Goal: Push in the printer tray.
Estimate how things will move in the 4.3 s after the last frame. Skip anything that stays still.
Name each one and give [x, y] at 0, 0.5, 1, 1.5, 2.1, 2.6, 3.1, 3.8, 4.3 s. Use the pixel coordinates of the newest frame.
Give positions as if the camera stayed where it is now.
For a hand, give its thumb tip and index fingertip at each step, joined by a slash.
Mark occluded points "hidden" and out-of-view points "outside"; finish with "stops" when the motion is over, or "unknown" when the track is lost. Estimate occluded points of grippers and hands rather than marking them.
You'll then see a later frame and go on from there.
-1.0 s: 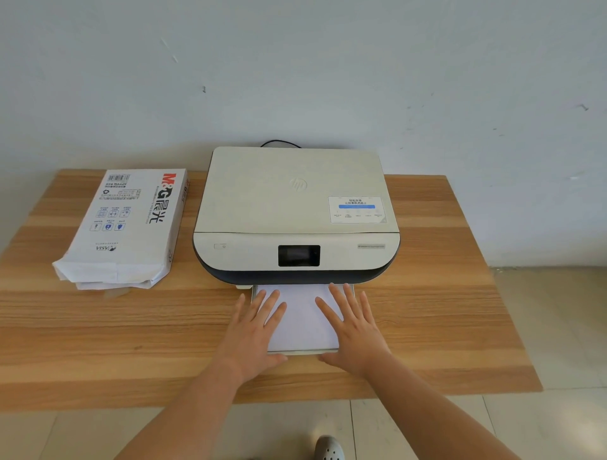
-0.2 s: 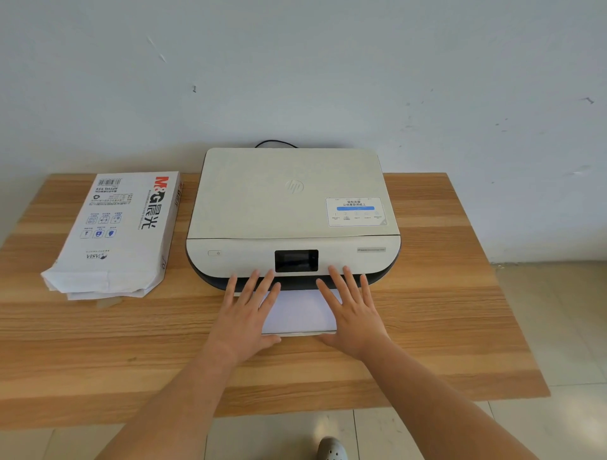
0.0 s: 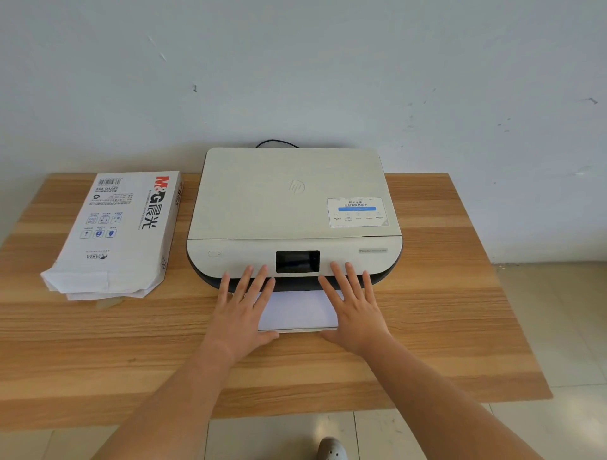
printer paper tray loaded with white paper: [299, 311] [299, 307] [299, 303] [299, 301] [299, 296] stops
left hand: [276, 335]/[267, 279] [278, 325]/[261, 269] [277, 316]/[259, 267] [276, 313]/[259, 269] [275, 303]/[260, 271] [276, 299]/[259, 270] [276, 297]/[259, 270] [277, 296]/[260, 272] [271, 308]/[261, 282]
right hand: [320, 332]/[323, 275] [320, 322]/[328, 265] [321, 315]/[333, 262] [320, 309]/[333, 262] [321, 301]/[333, 264] [321, 295]/[334, 262] [323, 293]/[334, 263] [320, 294]/[333, 264] [323, 306]/[332, 271]

